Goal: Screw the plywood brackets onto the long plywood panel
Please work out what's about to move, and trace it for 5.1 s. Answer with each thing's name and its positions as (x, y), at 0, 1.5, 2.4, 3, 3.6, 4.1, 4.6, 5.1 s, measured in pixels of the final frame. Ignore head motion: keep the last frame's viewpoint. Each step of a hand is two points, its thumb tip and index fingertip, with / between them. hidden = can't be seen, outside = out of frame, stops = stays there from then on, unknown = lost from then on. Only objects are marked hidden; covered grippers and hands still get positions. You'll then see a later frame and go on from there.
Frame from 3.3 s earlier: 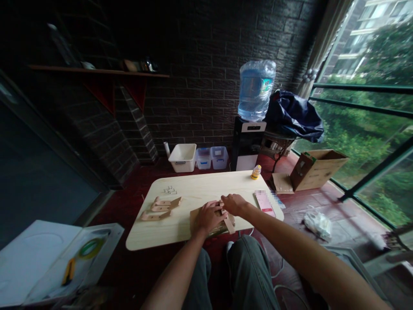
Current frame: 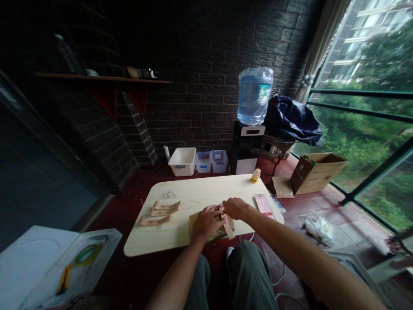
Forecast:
plywood bracket: (228, 228) (228, 228) (228, 227) (229, 222) (229, 219) stops
small yellow-handled screwdriver: hidden hidden hidden (226, 207) (222, 206) (222, 203) (220, 205) (218, 208)
left hand: (225, 219)/(224, 214) (225, 219)/(224, 211) (225, 219)/(224, 211) (224, 220)/(223, 209) (220, 219)/(217, 208) stops

